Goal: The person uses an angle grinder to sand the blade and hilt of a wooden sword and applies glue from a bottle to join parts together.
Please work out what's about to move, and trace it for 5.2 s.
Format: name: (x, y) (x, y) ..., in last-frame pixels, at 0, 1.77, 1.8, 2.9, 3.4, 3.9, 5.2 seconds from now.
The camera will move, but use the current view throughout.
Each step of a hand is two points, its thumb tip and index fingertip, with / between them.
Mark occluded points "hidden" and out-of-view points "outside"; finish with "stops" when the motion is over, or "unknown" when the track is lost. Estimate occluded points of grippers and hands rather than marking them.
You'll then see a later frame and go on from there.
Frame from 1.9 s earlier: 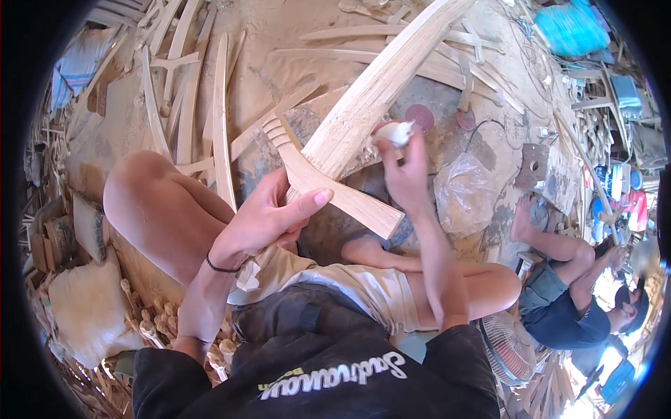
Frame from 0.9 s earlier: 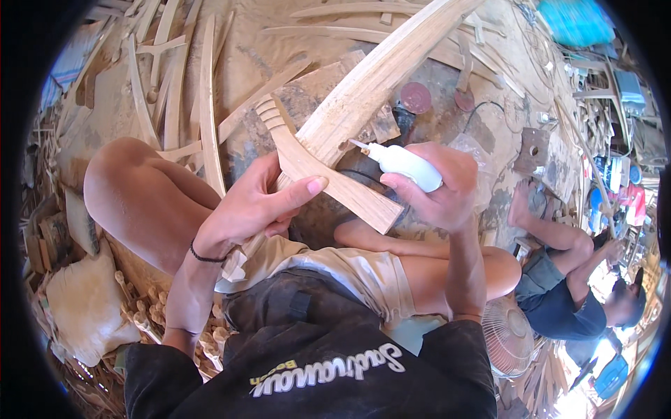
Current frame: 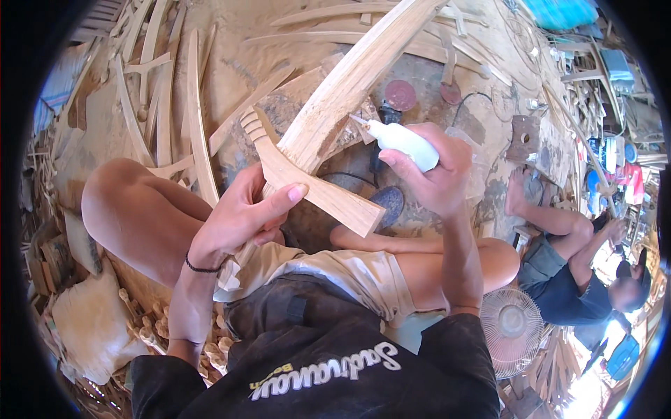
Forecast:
wooden sword with grooved crossguard: (338, 100) (331, 91) (331, 89) (310, 75) (322, 82) (342, 74) (345, 67)
white glue bottle: (404, 144) (396, 117) (391, 116) (333, 125) stops
left hand: (303, 187)/(301, 180) (298, 183)/(296, 178) (298, 182)/(295, 176) (295, 151)/(291, 155) (288, 154)/(299, 170) (300, 161)/(306, 181) (313, 175)/(300, 162)
right hand: (378, 160)/(391, 136) (380, 134)/(385, 117) (380, 127)/(387, 111) (436, 154)/(435, 155) (450, 110)/(452, 105) (366, 141)/(346, 106) (333, 149)/(289, 137)

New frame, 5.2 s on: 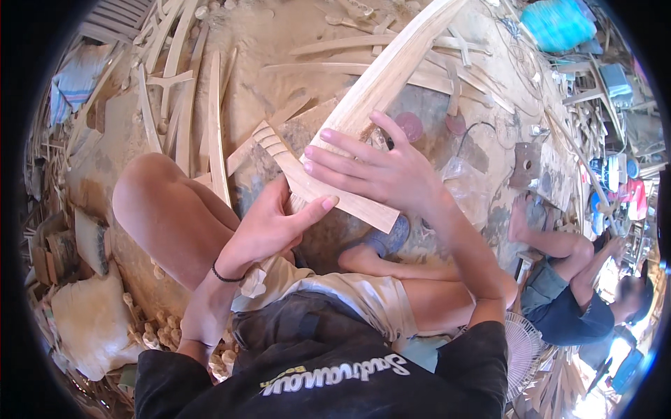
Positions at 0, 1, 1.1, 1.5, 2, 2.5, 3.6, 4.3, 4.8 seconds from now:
wooden sword with grooved crossguard: (362, 105) (355, 111) (359, 112) (311, 105) (249, 89) (261, 74) (336, 94) (352, 98) (345, 103)
white glue bottle: (348, 155) (348, 155) (348, 155) (348, 155) (348, 155) (348, 155) (348, 155) (348, 155) (367, 145)
left hand: (331, 200)/(319, 188) (329, 197)/(318, 197) (329, 197)/(319, 201) (292, 174)/(291, 188) (232, 155)/(260, 169) (242, 161)/(264, 173) (298, 181)/(304, 197) (324, 201)/(314, 191) (322, 198)/(314, 185)
right hand: (349, 178)/(312, 164) (370, 167)/(332, 162) (382, 154)/(361, 138) (398, 142)/(396, 132) (367, 85)/(365, 82) (330, 99)/(318, 89) (341, 149)/(330, 90) (426, 116)/(444, 97) (351, 152)/(359, 138)

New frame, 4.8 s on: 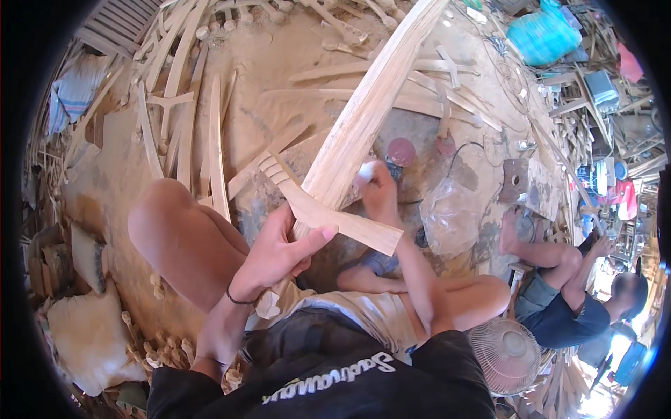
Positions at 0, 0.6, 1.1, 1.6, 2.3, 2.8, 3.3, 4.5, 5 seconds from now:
wooden sword with grooved crossguard: (351, 138) (355, 154) (356, 155) (358, 156) (357, 156) (357, 158) (356, 157) (323, 119) (319, 107)
white glue bottle: (366, 172) (397, 214) (400, 210) (400, 209) (405, 200) (411, 192) stops
left hand: (333, 226)/(323, 213) (332, 229)/(331, 231) (336, 229)/(334, 230) (335, 228)/(335, 230) (334, 231)/(333, 232) (332, 234)/(330, 237) (330, 236)/(327, 239) (318, 207)/(305, 191) (316, 194)/(307, 186)
right hand: (351, 179)/(358, 166) (377, 229)/(389, 207) (379, 226)/(390, 204) (379, 225)/(389, 203) (385, 214)/(395, 193) (390, 205)/(400, 185) (393, 199)/(401, 180) (403, 192)/(409, 186) (441, 204)/(444, 204)

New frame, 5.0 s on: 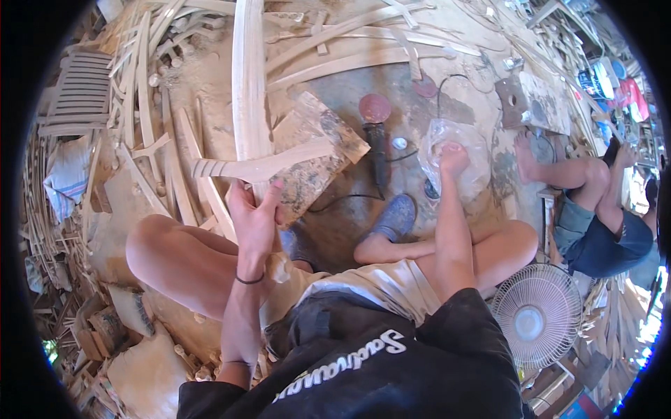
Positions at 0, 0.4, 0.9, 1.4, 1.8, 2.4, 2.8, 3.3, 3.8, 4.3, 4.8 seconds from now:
wooden sword with grooved crossguard: (250, 100) (273, 100) (253, 107) (138, 107) (143, 110) (142, 86) (142, 92) (150, 89) (190, 87) (207, 80) (206, 146)
angle grinder with sanding disc: (377, 147) (377, 147) (377, 147) (377, 147) (377, 147) (377, 147) (377, 147) (377, 147) (377, 147) (390, 142) (404, 145)
left hand: (277, 179)/(269, 174) (297, 185)/(284, 170) (286, 170)/(278, 166) (158, 124)/(158, 134) (177, 127)/(171, 138) (166, 139)/(166, 145) (165, 165)/(165, 169) (172, 184)/(172, 183) (213, 152)/(210, 150) (227, 154)/(224, 149) (234, 237)/(211, 213)
right hand: (445, 149)/(448, 147) (444, 151)/(445, 150) (449, 145)/(451, 144) (280, 112)/(284, 103) (241, 162)/(247, 155) (236, 100)/(237, 95) (164, 77)/(151, 70) (188, 76)/(155, 49) (383, 88)/(396, 93) (377, 162)/(400, 150) (395, 153)/(397, 151)

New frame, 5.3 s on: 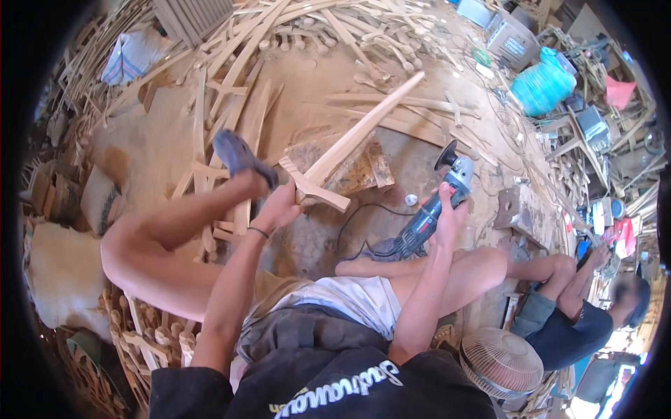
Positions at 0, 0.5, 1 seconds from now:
wooden sword with grooved crossguard: (341, 150) (322, 169) (331, 184)
angle grinder with sanding disc: (438, 204) (402, 198) (336, 214)
left hand: (301, 204)/(298, 189) (273, 216)/(270, 213) (273, 225)/(270, 226)
right hand: (442, 184)/(449, 185) (394, 184)/(427, 169) (323, 220)/(337, 186)

